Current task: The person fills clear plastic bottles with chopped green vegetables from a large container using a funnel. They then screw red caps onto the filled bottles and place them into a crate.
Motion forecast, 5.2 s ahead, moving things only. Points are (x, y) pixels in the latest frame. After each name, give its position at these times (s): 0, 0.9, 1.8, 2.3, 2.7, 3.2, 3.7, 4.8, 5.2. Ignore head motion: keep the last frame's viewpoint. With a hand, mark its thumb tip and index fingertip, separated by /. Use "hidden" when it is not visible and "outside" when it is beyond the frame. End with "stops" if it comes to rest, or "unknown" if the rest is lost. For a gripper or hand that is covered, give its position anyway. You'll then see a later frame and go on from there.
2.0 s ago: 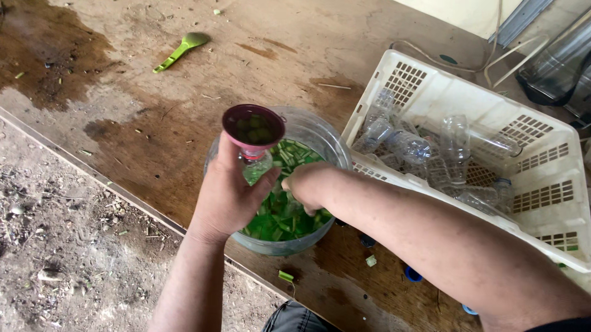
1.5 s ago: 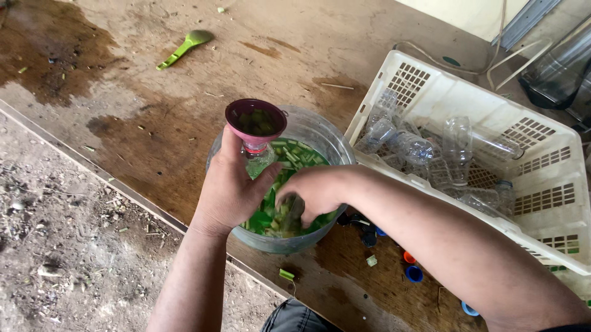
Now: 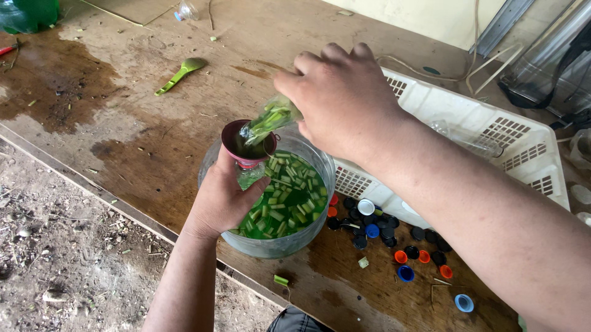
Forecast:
maroon plastic funnel: (248, 142) (240, 136) (236, 134) (240, 137) (241, 137) (237, 134) (244, 141) (244, 142) (237, 137)
clear cut-plastic scoop: (272, 118) (295, 130) (281, 195) (279, 184) (279, 200) (289, 187) (279, 109) (282, 113) (297, 154)
left hand: (267, 180)/(246, 126) (263, 172)/(239, 121) (263, 172)/(240, 125) (262, 172)/(241, 124) (260, 172)/(239, 124) (260, 171)/(234, 123) (264, 180)/(244, 128) stops
right hand: (302, 121)/(286, 82) (305, 155)/(304, 128) (298, 213)/(287, 186) (286, 174)/(287, 176) (279, 188)/(284, 189) (299, 203)/(281, 182) (295, 118)/(281, 93) (293, 123)/(285, 101) (298, 169)/(299, 141)

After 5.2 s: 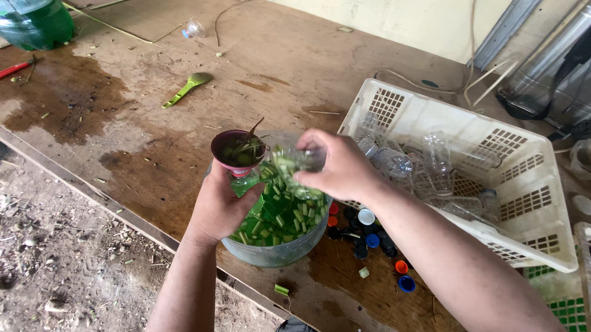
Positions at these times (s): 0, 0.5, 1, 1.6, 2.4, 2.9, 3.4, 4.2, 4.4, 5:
clear plastic bottle with red neck ring: (244, 185) (250, 181) (253, 182) (254, 186) (246, 183) (235, 183) (231, 182) (231, 183) (230, 182) (248, 183)
maroon plastic funnel: (237, 150) (243, 147) (248, 149) (252, 143) (240, 149) (227, 148) (226, 149) (226, 149) (220, 150) (246, 150)
clear cut-plastic scoop: (295, 166) (285, 204) (283, 219) (283, 219) (283, 219) (280, 221) (273, 220) (268, 206) (272, 196) (272, 129)
left hand: (262, 187)/(245, 145) (266, 184)/(252, 145) (268, 188)/(255, 142) (270, 192)/(250, 138) (263, 185)/(240, 136) (256, 181)/(223, 135) (251, 182)/(218, 134) (250, 185)/(220, 137) (250, 182)/(219, 138) (263, 186)/(241, 135)
right hand: (297, 180)/(297, 154) (296, 225)/(293, 198) (273, 199)/(285, 138) (252, 170)/(264, 108) (275, 173)/(289, 110) (263, 229)/(271, 188) (288, 232)/(275, 207) (290, 208)/(262, 195) (291, 203)/(264, 184) (293, 136)/(280, 113)

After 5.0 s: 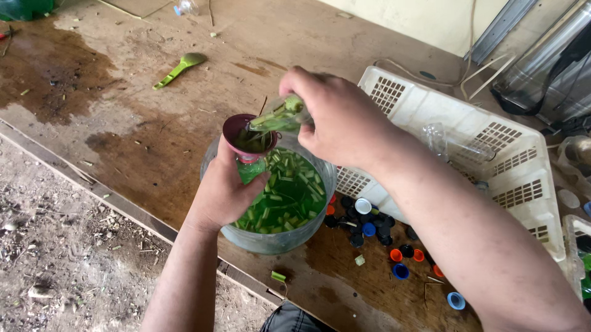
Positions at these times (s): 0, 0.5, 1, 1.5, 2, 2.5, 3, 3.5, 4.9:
clear cut-plastic scoop: (280, 115) (268, 123) (272, 120) (295, 144) (280, 188) (292, 204) stops
right hand: (299, 124)/(288, 99) (305, 105)/(275, 82) (301, 112)/(275, 89) (299, 161)/(302, 134) (289, 209)/(290, 172) (266, 184)/(276, 132) (245, 165)/(257, 110) stops

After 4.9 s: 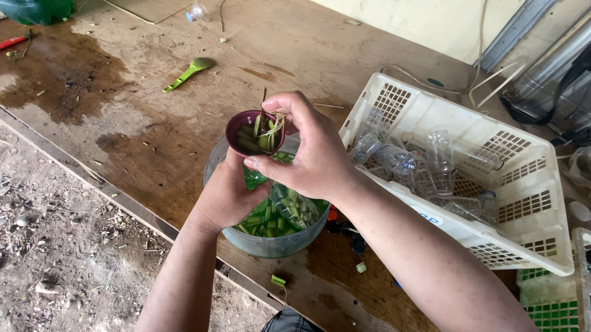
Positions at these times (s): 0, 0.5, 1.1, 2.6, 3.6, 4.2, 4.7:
clear plastic bottle with red neck ring: (254, 178) (254, 179) (254, 180) hidden (253, 172) (247, 170) (338, 199)
maroon plastic funnel: (255, 134) (255, 135) (255, 135) (255, 144) (282, 160) (300, 181) (300, 181)
left hand: (268, 187)/(254, 127) (268, 186)/(254, 130) (268, 186)/(254, 130) (269, 186)/(257, 131) (266, 183)/(253, 145) (259, 174)/(246, 139) (344, 206)/(348, 159)
right hand: (249, 163)/(264, 109) (250, 162)/(266, 109) (250, 163)/(266, 110) (291, 142)/(291, 114) (284, 178)/(291, 144) (323, 178)/(328, 164) (390, 198)/(400, 183)

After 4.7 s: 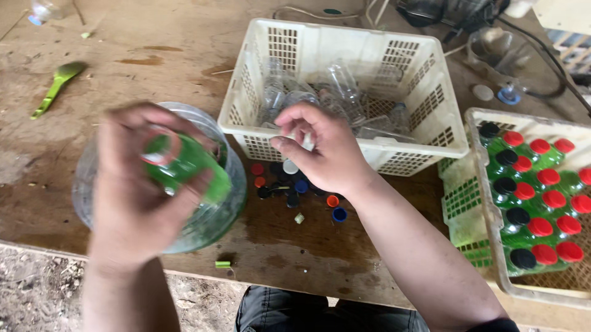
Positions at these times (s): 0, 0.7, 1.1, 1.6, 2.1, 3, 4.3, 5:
clear plastic bottle with red neck ring: (185, 166) (295, 229) (277, 231) (271, 239) (299, 236) (364, 242) (362, 244) (367, 247)
red bottle cap: (258, 169) (258, 169) (258, 169) (263, 169) (310, 168) (376, 232) (382, 235) (385, 237)
left hand: (205, 170)/(169, 120) (309, 238)/(301, 210) (290, 239)/(281, 211) (284, 245)/(275, 217) (309, 246)/(304, 216) (382, 258)/(372, 213) (378, 258)/(378, 230) (385, 261)/(381, 237)
right hand: (275, 144)/(280, 126) (369, 208)/(372, 198) (301, 186)/(302, 171) (269, 178)/(263, 173) (305, 174)/(307, 162) (378, 247)/(380, 231) (379, 248)/(371, 221) (365, 239)/(393, 241)

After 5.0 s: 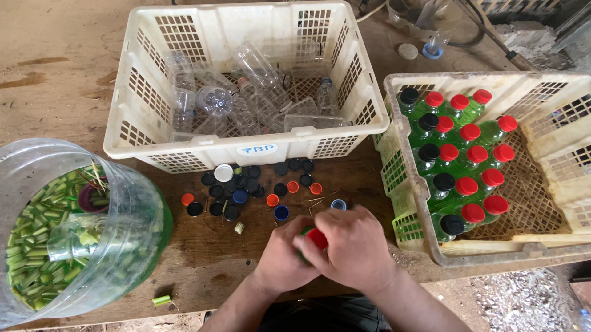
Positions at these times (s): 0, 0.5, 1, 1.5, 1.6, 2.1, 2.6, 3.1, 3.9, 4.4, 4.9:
clear plastic bottle with red neck ring: (307, 247) (306, 249) (317, 258) (458, 231) (521, 217) (566, 193) (505, 192) (510, 190) (502, 188) (497, 187) (497, 187)
red bottle cap: (316, 239) (314, 238) (329, 248) (487, 222) (569, 207) outside (514, 177) (520, 176) (514, 175) stops
left hand: (328, 258)/(320, 233) (324, 255)/(321, 235) (336, 276)/(336, 243) (454, 258)/(464, 202) (502, 242)/(520, 182) (555, 180)/(587, 152) (513, 173)/(541, 149) (500, 171)/(522, 147) (311, 76)/(305, 29) (209, 101)/(201, 79) (193, 100)/(187, 83)
right hand: (296, 245)/(327, 239) (296, 237)/(324, 239) (307, 253)/(341, 251) (459, 230)/(485, 207) (531, 210)/(558, 189) (566, 184)/(567, 173) (494, 194)/(506, 169) (493, 193)/(521, 162) (437, 110)/(466, 71) (279, 86)/(290, 71) (232, 105)/(234, 76)

